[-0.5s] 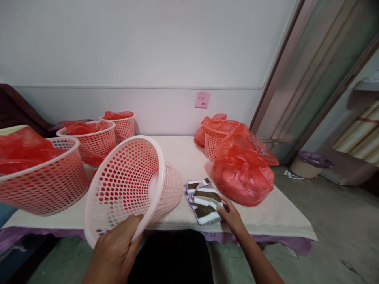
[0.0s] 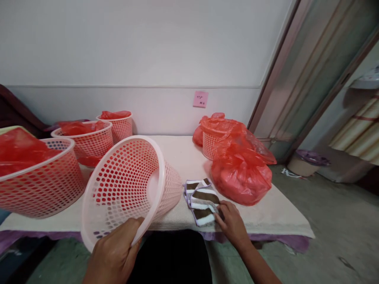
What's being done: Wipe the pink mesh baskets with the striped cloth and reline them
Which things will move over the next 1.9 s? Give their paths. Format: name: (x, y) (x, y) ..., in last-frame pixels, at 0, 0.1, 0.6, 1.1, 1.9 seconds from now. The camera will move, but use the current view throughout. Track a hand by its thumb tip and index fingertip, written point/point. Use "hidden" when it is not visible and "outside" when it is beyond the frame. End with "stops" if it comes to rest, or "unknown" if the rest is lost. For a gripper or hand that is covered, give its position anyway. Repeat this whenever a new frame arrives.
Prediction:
empty pink mesh basket: (133, 190) (133, 189) (143, 179) (169, 173) (165, 165)
left hand: (141, 232)/(147, 229) (144, 231)/(150, 226) (146, 218)/(157, 210) (177, 198)/(173, 196) (174, 181)/(176, 175)
right hand: (215, 212)/(215, 208) (211, 212)/(211, 203) (204, 212)/(201, 206) (206, 206)/(204, 200) (204, 204)/(205, 199)

